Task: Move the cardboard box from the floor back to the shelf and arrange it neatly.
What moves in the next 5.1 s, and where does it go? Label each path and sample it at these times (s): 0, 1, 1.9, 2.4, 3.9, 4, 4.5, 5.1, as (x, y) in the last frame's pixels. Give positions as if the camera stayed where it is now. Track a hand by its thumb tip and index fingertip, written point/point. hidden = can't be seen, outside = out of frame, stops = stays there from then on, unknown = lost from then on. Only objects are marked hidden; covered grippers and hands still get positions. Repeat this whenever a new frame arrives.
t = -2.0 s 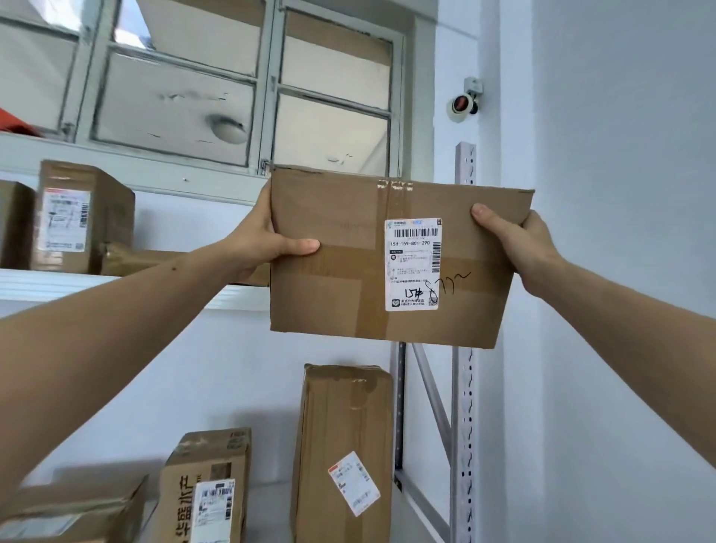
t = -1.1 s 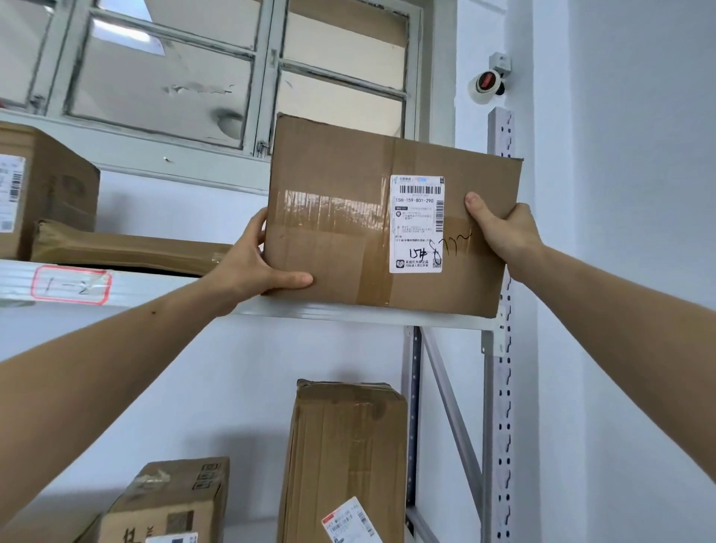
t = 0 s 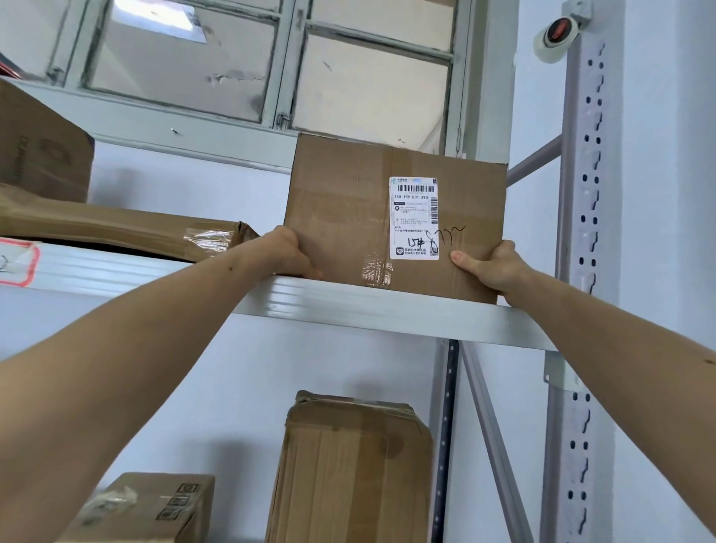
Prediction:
wide brown box with handwritten shipping label: (395, 218) (395, 219) (391, 273) hidden hidden hidden hidden hidden
tall brown box with tilted label: (352, 481) (352, 481) (352, 481) (362, 516) outside outside outside outside
left hand: (321, 275)/(298, 252) (304, 262)/(287, 260) (309, 475)/(298, 430) outside/(267, 481) outside outside outside unknown
right hand: (448, 251)/(486, 248) (448, 270)/(491, 257) (405, 434)/(428, 390) (390, 500)/(447, 454) outside outside unknown

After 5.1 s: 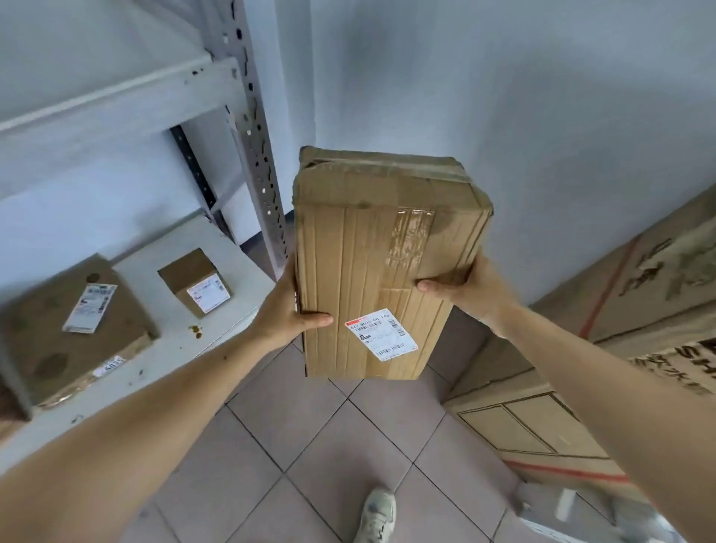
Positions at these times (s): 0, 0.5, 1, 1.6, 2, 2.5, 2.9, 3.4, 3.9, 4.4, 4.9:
tall brown box with tilted label: (383, 260) (367, 292) (356, 291) (350, 300) (348, 308) stops
left hand: (334, 320)/(309, 254) (341, 333)/(328, 301) (328, 330)/(318, 310) (326, 342)/(314, 323) (322, 345)/(312, 333) (301, 316)/(290, 301) (164, 323)/(161, 289) outside unknown
right hand: (414, 290)/(446, 241) (385, 322)/(397, 289) (370, 327)/(376, 310) (375, 334)/(390, 302) (390, 348)/(395, 322) (391, 296)/(383, 267) (323, 283)/(317, 257) outside unknown

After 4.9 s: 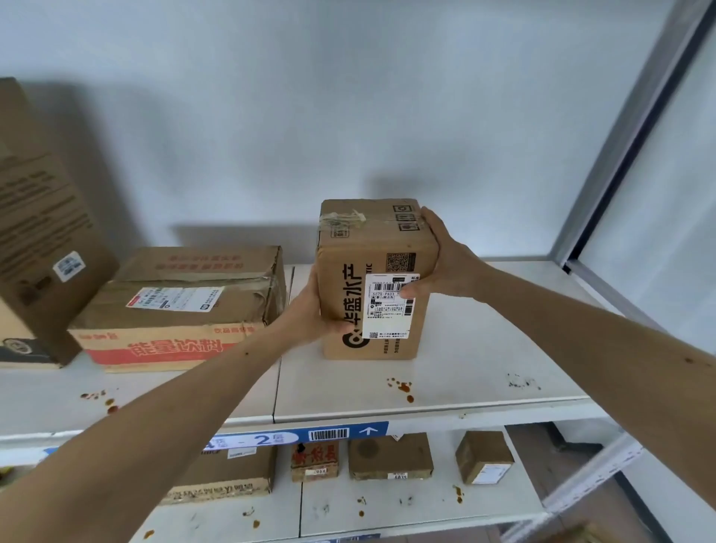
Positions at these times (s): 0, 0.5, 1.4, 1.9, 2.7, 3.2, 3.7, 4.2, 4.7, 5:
small brown box with black Chinese lettering: (373, 280) (433, 269) outside outside outside outside outside stops
left hand: (348, 331)/(328, 264) (388, 325)/(387, 256) outside outside outside outside outside outside outside/(575, 512) (562, 523)/(537, 468)
right hand: (404, 295)/(421, 209) (450, 300)/(486, 219) outside outside outside outside outside outside outside (709, 539)/(676, 487)

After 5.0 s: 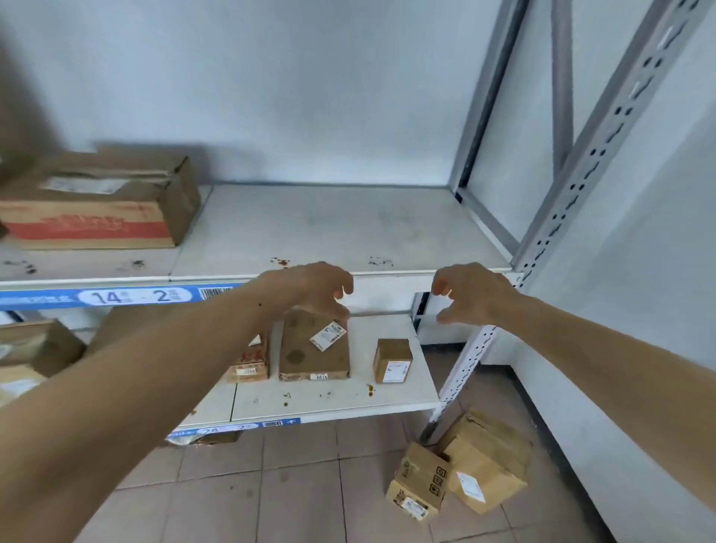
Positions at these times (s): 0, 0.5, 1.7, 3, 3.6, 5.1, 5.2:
low brown box with red stripe: (101, 200) (101, 200) (91, 193) (193, 210) (366, 420) outside outside
left hand: (350, 314)/(350, 291) (131, 275)/(144, 250) (37, 233)/(13, 199) (127, 240)/(149, 194) (267, 430)/(301, 346) outside/(462, 538) outside
right hand: (440, 316)/(433, 293) (235, 256)/(237, 225) (129, 220)/(167, 182) (192, 263)/(269, 231) outside/(495, 518) outside outside

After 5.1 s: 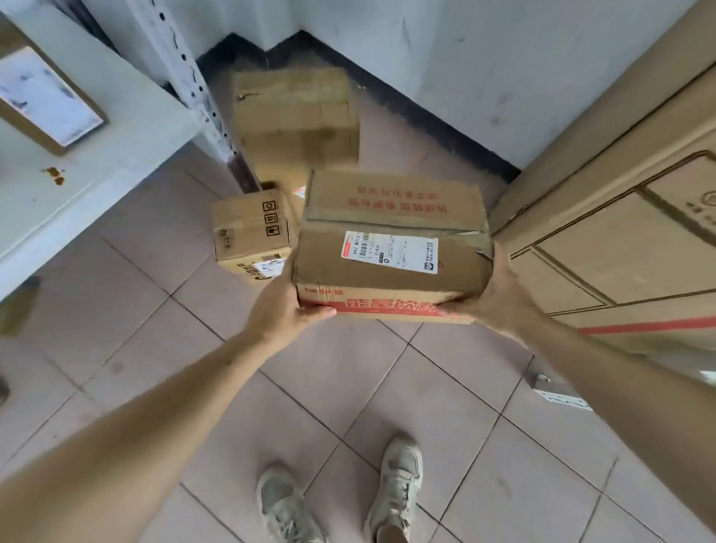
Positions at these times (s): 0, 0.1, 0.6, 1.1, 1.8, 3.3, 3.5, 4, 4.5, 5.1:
low brown box with red stripe: (394, 244) (394, 259) (380, 268) (383, 267) (362, 260) stops
left hand: (334, 313)/(308, 253) (341, 317)/(319, 262) (345, 309)/(331, 274) (335, 312)/(324, 296) (242, 264)/(233, 252) unknown
right hand: (435, 311)/(476, 243) (429, 317)/(462, 261) (401, 311)/(429, 277) (414, 319)/(437, 283) (406, 256)/(397, 210) unknown

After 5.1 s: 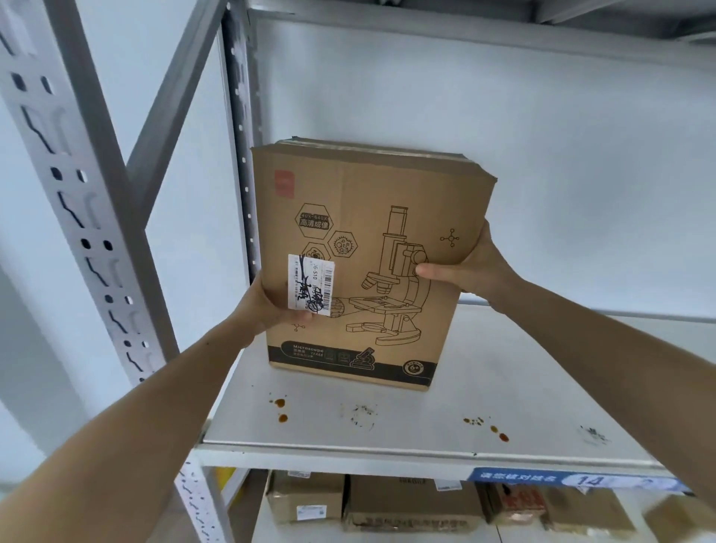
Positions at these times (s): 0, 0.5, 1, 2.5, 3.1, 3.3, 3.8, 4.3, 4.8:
large brown box with microscope drawing: (365, 264) (398, 259) (593, 293) outside outside outside outside outside outside
left hand: (310, 325)/(290, 277) (337, 314)/(318, 261) (491, 341)/(473, 267) outside outside outside outside outside outside
right hand: (416, 273)/(457, 213) (454, 265)/(496, 206) (697, 337)/outside outside outside outside outside outside outside

